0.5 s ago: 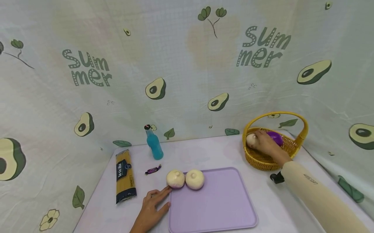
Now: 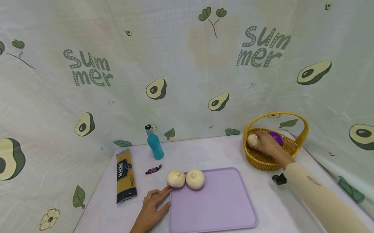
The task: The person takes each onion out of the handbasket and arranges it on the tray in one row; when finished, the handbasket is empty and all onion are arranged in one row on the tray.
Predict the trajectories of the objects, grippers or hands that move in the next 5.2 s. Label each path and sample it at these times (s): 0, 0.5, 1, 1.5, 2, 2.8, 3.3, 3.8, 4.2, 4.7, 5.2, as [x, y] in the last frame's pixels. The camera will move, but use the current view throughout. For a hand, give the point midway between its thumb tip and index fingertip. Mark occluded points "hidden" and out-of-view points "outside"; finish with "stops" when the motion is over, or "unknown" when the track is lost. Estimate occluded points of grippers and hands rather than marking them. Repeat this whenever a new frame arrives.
white onion: [254, 140] [255, 142] [256, 143] [258, 145] [257, 146] [248, 154] [240, 160] [231, 165] [227, 167] [224, 169] [220, 171]
right hand: [257, 140] [259, 141] [260, 143] [262, 145] [262, 146] [252, 155] [243, 161] [234, 167] [230, 169] [226, 171] [223, 173]

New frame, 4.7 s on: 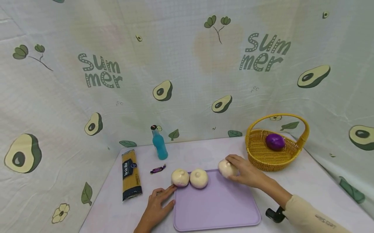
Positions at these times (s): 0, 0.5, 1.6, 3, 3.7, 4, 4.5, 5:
white onion: [227, 168] [224, 170] [218, 173] stops
right hand: [229, 170] [226, 171] [220, 175] [218, 174] [221, 170] [227, 166] [238, 159] [250, 153]

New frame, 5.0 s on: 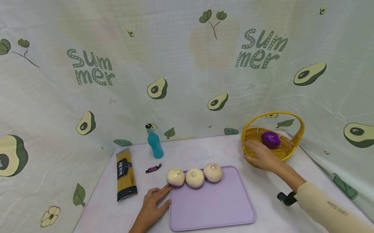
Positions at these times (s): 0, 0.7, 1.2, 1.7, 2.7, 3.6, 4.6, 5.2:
purple onion: [271, 139] [271, 139] [271, 139] [269, 138] [269, 139] [269, 140] [266, 143] [264, 145]
right hand: [246, 151] [258, 145] [263, 140] [270, 138] [274, 139] [274, 141] [270, 142] [269, 145]

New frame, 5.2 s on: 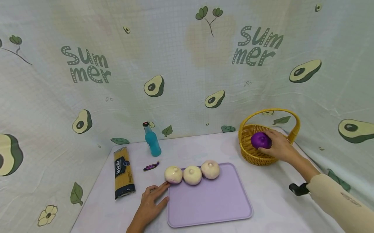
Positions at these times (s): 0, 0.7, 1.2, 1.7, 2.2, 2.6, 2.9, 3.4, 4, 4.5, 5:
purple onion: [261, 141] [259, 143] [256, 147] [252, 150] [248, 153] [244, 156] [240, 157] [236, 160] [232, 163] [231, 165] [229, 166]
right hand: [266, 141] [263, 144] [260, 149] [256, 151] [252, 155] [247, 157] [244, 159] [240, 161] [236, 165] [233, 167] [233, 168]

